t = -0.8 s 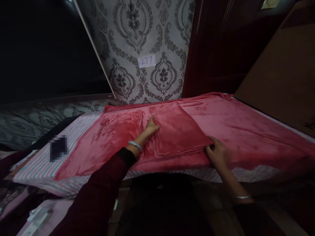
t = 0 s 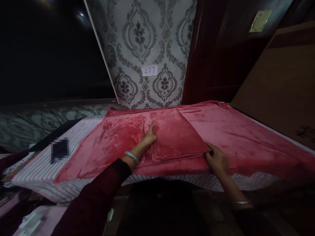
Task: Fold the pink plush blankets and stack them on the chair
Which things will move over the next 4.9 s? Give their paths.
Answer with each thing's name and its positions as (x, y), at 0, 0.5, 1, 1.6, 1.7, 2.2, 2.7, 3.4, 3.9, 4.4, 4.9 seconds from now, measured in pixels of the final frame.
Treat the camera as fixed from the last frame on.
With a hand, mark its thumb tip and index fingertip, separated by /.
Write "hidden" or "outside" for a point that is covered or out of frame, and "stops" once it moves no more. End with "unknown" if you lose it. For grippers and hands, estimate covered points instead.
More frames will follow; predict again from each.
folded pink plush blanket: (147, 138) (147, 138) (149, 139) (151, 139) (151, 140) (150, 144) (150, 139) (146, 136) (149, 138) (145, 139) (148, 138)
left hand: (157, 137)/(154, 125) (155, 125)/(153, 120) (160, 121)/(158, 114) (161, 123)/(157, 117) (161, 123)/(157, 116) (161, 123)/(153, 118) (161, 121)/(154, 116) (168, 144)/(165, 133) (169, 159)/(170, 149) (162, 163)/(166, 157) (140, 143)/(135, 133)
right hand: (208, 151)/(205, 142) (206, 151)/(205, 143) (207, 151)/(206, 143) (182, 118)/(181, 110) (170, 114)/(170, 107) (168, 117)/(169, 113) (175, 125)/(175, 118) (179, 139)/(179, 131) (176, 153)/(174, 143) (178, 158)/(175, 148) (159, 146)/(158, 137)

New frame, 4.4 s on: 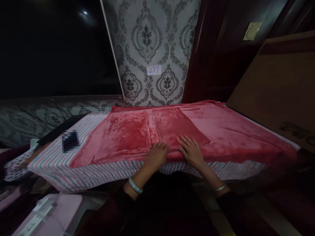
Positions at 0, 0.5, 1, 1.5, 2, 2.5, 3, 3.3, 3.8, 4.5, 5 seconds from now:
left hand: (166, 152)/(170, 147) (145, 135)/(141, 127) (148, 137)/(146, 128) (151, 139)/(147, 130) (157, 149)/(157, 141) (158, 152)/(160, 144) (156, 150)/(159, 145) (163, 133)/(164, 126) (165, 134)/(165, 127) (165, 134)/(164, 127) (163, 134)/(163, 131)
right hand: (180, 148)/(177, 140) (163, 138)/(162, 130) (156, 135)/(157, 127) (154, 147)/(155, 138) (163, 142)/(164, 136) (165, 142)/(162, 141) (162, 146)/(158, 146) (161, 148)/(157, 145) (206, 140)/(206, 129) (207, 141)/(204, 134) (205, 142)/(204, 134)

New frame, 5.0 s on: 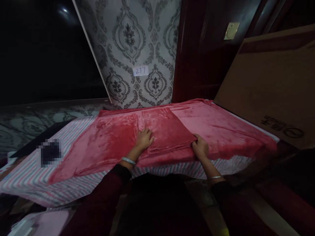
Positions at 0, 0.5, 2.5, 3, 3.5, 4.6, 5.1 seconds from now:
folded pink plush blanket: (139, 134) (138, 134) (141, 134) (118, 135) (119, 137) (135, 129) (158, 134)
left hand: (153, 137)/(153, 133) (152, 129)/(152, 127) (137, 129)/(139, 127) unknown
right hand: (195, 142)/(194, 134) (194, 141)/(192, 135) (168, 121)/(170, 120) (102, 155)/(96, 148) (110, 159)/(98, 154) (155, 117)/(153, 112) (183, 126)/(185, 121)

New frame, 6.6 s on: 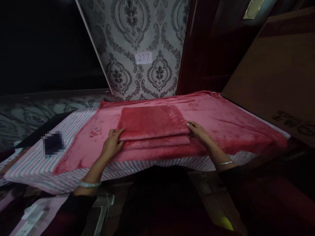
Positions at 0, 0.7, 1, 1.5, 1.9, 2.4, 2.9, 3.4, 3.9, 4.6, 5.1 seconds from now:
left hand: (122, 140)/(123, 129) (119, 145)/(124, 136) (131, 125)/(130, 116) (142, 130)/(139, 121) (142, 129)/(138, 120) (134, 136)/(132, 128) (128, 136)/(130, 129) (154, 146)/(153, 134) (145, 150)/(148, 142) (132, 125)/(136, 120) (138, 116)/(136, 112)
right hand: (184, 124)/(184, 122) (185, 133)/(187, 131) (169, 118)/(170, 107) (159, 128)/(160, 120) (160, 127)/(161, 120) (169, 132)/(170, 124) (171, 126)/(168, 121) (155, 130)/(153, 123) (156, 132)/(151, 129) (131, 137)/(126, 132) (131, 136)/(126, 134)

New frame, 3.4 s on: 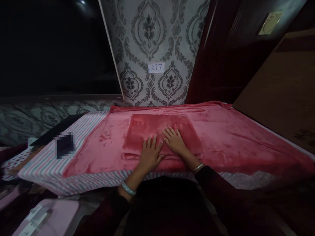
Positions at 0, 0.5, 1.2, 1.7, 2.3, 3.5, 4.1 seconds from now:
left hand: (164, 156)/(162, 143) (154, 159)/(158, 151) (143, 133)/(147, 127) (147, 123)/(145, 118) (145, 120)/(140, 117) (163, 149)/(163, 138) (128, 155)/(134, 143)
right hand: (165, 139)/(162, 131) (166, 141)/(161, 138) (141, 144)/(135, 138) (141, 143)/(136, 141) (169, 122)/(171, 117) (169, 145)/(167, 136) (192, 156)/(185, 144)

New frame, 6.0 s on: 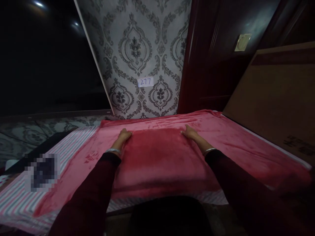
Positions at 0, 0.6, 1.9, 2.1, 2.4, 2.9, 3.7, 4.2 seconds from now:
left hand: (137, 127)/(134, 125) (150, 136)/(146, 132) (152, 156)/(150, 146) (141, 159)/(137, 149) (126, 166)/(123, 156) (165, 175)/(164, 160) (135, 154)/(135, 143) (155, 140)/(155, 134)
right hand: (179, 130)/(181, 125) (166, 135)/(167, 132) (172, 153)/(172, 144) (182, 154)/(182, 146) (198, 158)/(195, 149) (168, 170)/(164, 159) (190, 148)/(187, 138) (162, 140)/(159, 134)

